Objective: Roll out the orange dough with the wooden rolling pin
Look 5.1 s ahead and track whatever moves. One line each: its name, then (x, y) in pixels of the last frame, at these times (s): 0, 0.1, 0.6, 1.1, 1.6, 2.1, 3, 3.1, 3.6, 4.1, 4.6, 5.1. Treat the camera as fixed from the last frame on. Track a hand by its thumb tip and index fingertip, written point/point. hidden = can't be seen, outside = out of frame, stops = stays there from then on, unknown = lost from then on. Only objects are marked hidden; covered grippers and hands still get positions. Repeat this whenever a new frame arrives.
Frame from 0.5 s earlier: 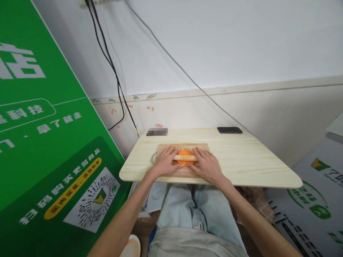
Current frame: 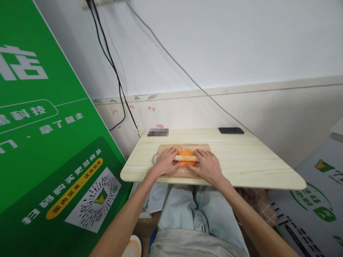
left hand: (183, 163)/(180, 152) (183, 163)/(180, 152) (187, 165)/(180, 153) (187, 165)/(180, 153) (189, 165)/(180, 152) (190, 166)/(181, 152) (188, 166)/(182, 150) (187, 166)/(182, 150) (186, 164)/(182, 151) (190, 169)/(184, 152) (191, 167)/(187, 151) (191, 166)/(188, 152)
right hand: (188, 163)/(193, 152) (187, 163)/(192, 153) (191, 163)/(192, 152) (190, 162)/(192, 153) (193, 162)/(191, 152) (196, 161)/(192, 151) (193, 162)/(191, 151) stops

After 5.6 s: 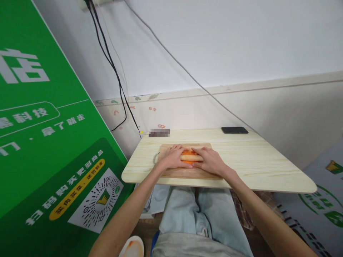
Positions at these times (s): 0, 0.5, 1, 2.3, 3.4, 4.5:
right hand: (193, 162)/(192, 148) (192, 163)/(191, 152) (191, 164)/(189, 150) (189, 162)/(192, 154) (191, 162)/(191, 153) (190, 161)/(193, 156)

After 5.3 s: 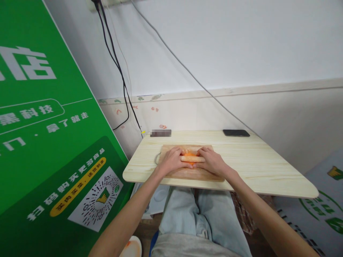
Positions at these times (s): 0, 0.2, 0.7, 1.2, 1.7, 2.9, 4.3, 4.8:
left hand: (193, 167)/(185, 157) (193, 166)/(186, 158) (193, 168)/(186, 156) (191, 160)/(187, 159) (190, 161)/(190, 154) (189, 159)/(186, 158) (187, 159)/(185, 158) (186, 158)/(184, 157)
right hand: (194, 163)/(198, 159) (195, 164)/(198, 159) (194, 164)/(195, 156) (193, 163)/(194, 156) (192, 163)/(190, 154) (192, 164)/(190, 156) (192, 163)/(191, 156) (195, 162)/(195, 156)

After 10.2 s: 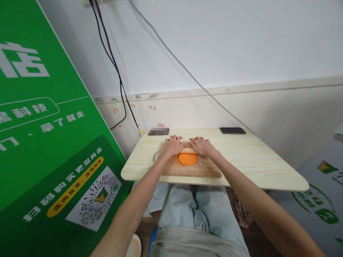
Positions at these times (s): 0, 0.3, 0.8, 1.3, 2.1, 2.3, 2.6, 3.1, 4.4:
wooden rolling pin: (188, 151) (187, 150) (188, 155) (187, 161) (187, 150) (186, 151) (187, 151) (189, 142) (190, 140)
left hand: (180, 142)/(182, 139) (179, 140)/(179, 139) (180, 149)/(180, 144) (180, 158)/(180, 149) (180, 141)/(179, 136) (181, 141)/(180, 139) (180, 141)/(182, 140) (191, 158)/(188, 148) (182, 147)/(183, 149)
right hand: (190, 143)/(190, 140) (191, 141)/(191, 138) (193, 149)/(193, 141) (194, 159)/(194, 149) (191, 143)/(189, 138) (191, 143)/(190, 139) (193, 150)/(191, 147) (200, 147)/(197, 145) (201, 147)/(198, 144)

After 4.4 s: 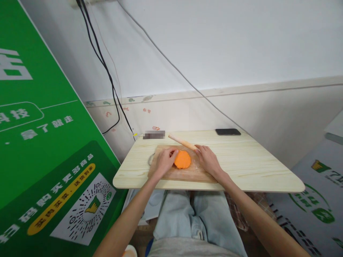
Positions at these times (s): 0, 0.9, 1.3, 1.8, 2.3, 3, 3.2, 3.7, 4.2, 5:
wooden rolling pin: (185, 143) (185, 144) (185, 145) (185, 144) (183, 148) (181, 151) (179, 153) (179, 154) (179, 154) (182, 149)
left hand: (177, 151)/(178, 153) (186, 174)/(186, 152) (187, 173)/(185, 155) (186, 170)/(184, 154) (170, 151)/(172, 148) (184, 170)/(189, 166) (185, 172)/(189, 166) (185, 172)/(189, 166) (185, 172)/(190, 165) (187, 169)/(193, 165)
right hand: (196, 150)/(194, 146) (196, 150)/(194, 147) (196, 150)/(193, 147) (196, 150)/(193, 147) (196, 152)/(192, 148) (188, 151)/(184, 150) (188, 151)/(182, 151) (189, 153)/(183, 154) (188, 153)/(182, 152) (189, 150)/(185, 149)

